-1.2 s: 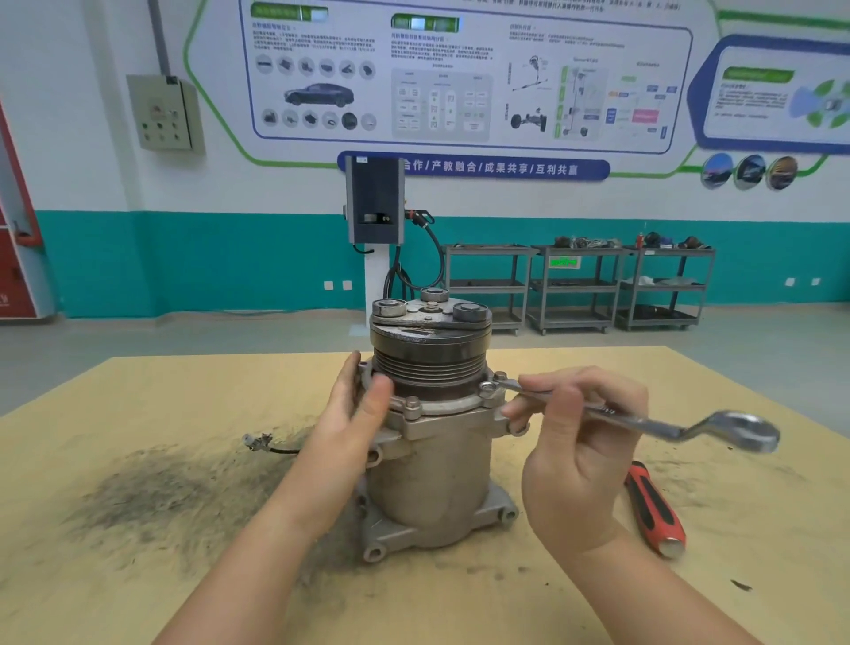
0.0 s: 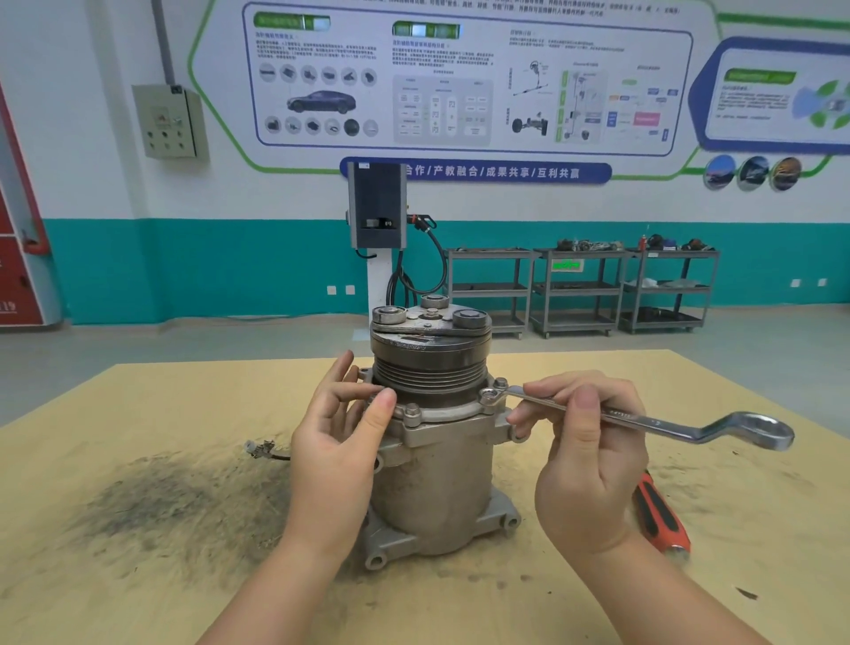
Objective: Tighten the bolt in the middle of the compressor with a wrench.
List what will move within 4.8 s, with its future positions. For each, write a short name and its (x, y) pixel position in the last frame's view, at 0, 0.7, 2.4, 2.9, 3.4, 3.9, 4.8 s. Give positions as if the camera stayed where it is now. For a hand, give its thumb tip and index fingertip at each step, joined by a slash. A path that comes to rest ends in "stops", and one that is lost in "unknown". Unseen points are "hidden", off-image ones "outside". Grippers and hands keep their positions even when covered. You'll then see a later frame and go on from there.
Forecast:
silver offset ring wrench: (630, 419) (552, 384) (486, 390) (320, 478) (523, 358) (463, 391) (365, 443)
gray metal compressor with pulley: (432, 439) (427, 438) (416, 439) (417, 434) (419, 430) stops
left hand: (386, 402)/(385, 401) (447, 441)/(355, 349) (435, 441)/(357, 348) unknown
right hand: (590, 380)/(562, 379) (523, 371)/(498, 377) (481, 368)/(459, 380) (289, 440)/(285, 421) (491, 318)/(512, 295) (433, 366)/(447, 377) (323, 414)/(309, 413)

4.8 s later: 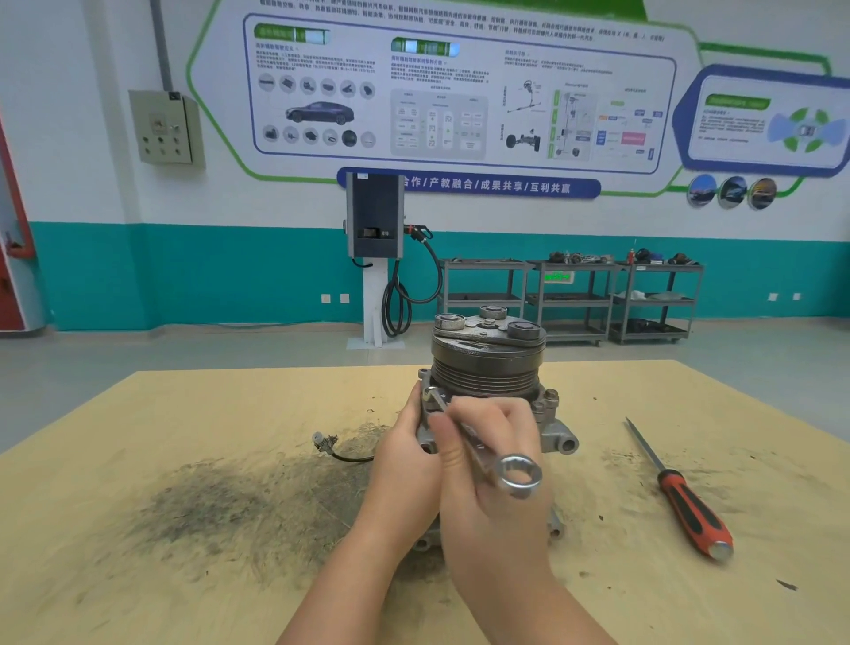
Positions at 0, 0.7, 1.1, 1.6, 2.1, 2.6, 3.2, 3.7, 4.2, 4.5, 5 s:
silver offset ring wrench: (475, 444) (646, 372) (651, 395) (678, 429) (637, 386) (647, 407) (671, 367) (652, 397) (620, 388) (624, 388) (583, 379)
gray metal compressor with pulley: (485, 432) (487, 430) (489, 431) (493, 431) (493, 430) (492, 430) (475, 434) (478, 434) (481, 433) (475, 435) (469, 439)
left hand: (467, 424)/(454, 404) (438, 400)/(438, 390) (430, 396)/(437, 384) (475, 411)/(465, 399) (471, 409)/(477, 398) (503, 416)/(439, 377) (418, 392)/(390, 377) (469, 401)/(464, 418) (514, 405)/(480, 405) (505, 413)/(497, 431) (436, 413)/(434, 421)
right hand: (429, 418)/(424, 417) (643, 360)/(654, 346) (649, 383)/(661, 380) (650, 398)/(653, 398) (640, 365)/(640, 365) (650, 392)/(655, 388) (678, 350)/(690, 344) (655, 379)/(653, 377) (628, 371)/(622, 373) (634, 372)/(624, 372) (581, 360)/(582, 357)

